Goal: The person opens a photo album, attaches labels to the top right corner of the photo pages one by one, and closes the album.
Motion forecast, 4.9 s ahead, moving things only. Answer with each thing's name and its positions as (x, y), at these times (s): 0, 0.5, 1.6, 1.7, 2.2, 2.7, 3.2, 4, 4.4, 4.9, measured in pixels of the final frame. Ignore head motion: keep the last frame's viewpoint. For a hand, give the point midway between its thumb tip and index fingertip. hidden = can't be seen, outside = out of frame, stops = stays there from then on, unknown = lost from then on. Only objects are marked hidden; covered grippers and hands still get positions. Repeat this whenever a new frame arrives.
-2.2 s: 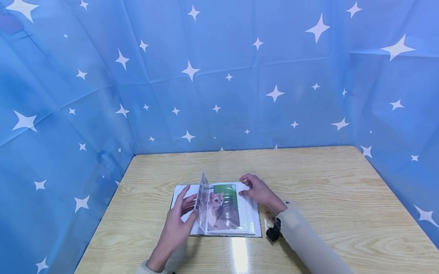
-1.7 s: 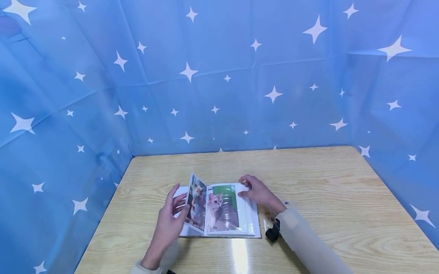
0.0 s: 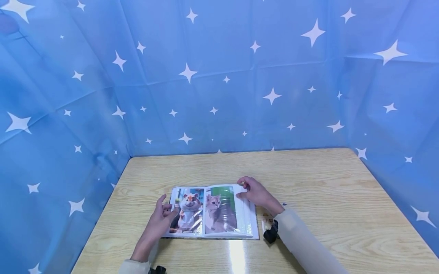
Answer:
clear sticker sheet: (267, 223) (267, 223) (267, 223) (267, 223) (267, 223) (280, 229) (276, 232) (275, 229) stops
left hand: (176, 202) (177, 201) (198, 201) (200, 202) (217, 203) (231, 204) (249, 207) (261, 202) (262, 198) (265, 200)
right hand: (242, 190) (243, 190) (285, 201) (287, 202) (291, 205) (292, 205) (291, 206) (290, 203) stops

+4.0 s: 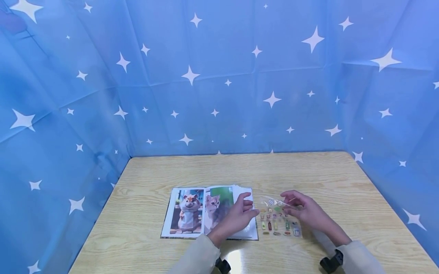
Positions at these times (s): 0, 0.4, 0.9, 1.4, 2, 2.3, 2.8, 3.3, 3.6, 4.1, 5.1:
clear sticker sheet: (279, 218) (278, 218) (277, 218) (278, 222) (275, 224) (273, 227) (268, 229) (264, 227) (264, 228) (264, 227) (260, 226)
right hand: (288, 204) (286, 203) (285, 203) (284, 203) (282, 204) (277, 206) (274, 208) stops

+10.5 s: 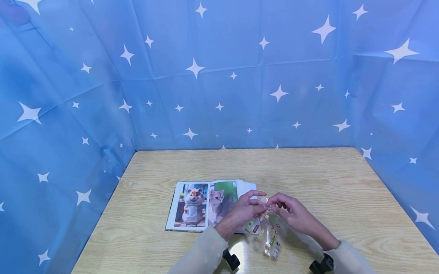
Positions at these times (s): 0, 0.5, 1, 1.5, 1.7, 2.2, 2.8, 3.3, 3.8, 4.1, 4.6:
clear sticker sheet: (265, 228) (266, 227) (266, 227) (264, 229) (263, 233) (262, 237) (263, 233) stops

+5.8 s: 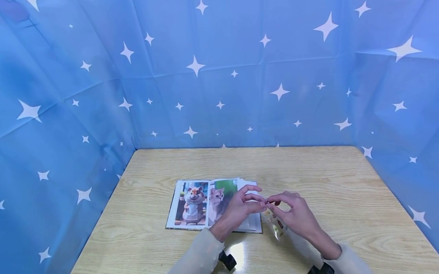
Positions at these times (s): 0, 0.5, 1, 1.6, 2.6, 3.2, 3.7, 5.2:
clear sticker sheet: (274, 219) (276, 217) (272, 220) (272, 220) (264, 222) (260, 217) (266, 182) (263, 180)
left hand: (269, 198) (271, 199) (270, 200) (271, 202) (262, 191) (260, 188) (264, 190) (272, 192)
right hand: (273, 204) (272, 205) (271, 207) (274, 208) (277, 195) (280, 201) (290, 190) (282, 197)

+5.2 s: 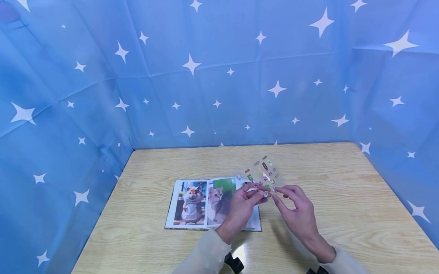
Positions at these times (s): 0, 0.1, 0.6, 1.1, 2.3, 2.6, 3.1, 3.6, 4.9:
clear sticker sheet: (261, 178) (259, 179) (257, 180) (258, 181) (261, 183) (262, 184) (259, 184) (272, 198) (278, 201)
small pale sticker: hidden hidden hidden (273, 196) (278, 195) (281, 196) (287, 193) (287, 192) (284, 191)
left hand: (270, 190) (270, 190) (272, 194) (272, 194) (270, 190) (268, 190) (266, 191) (273, 200) (275, 200)
right hand: (280, 195) (279, 195) (278, 197) (282, 196) (286, 196) (289, 197) (296, 195) (297, 192) (293, 191)

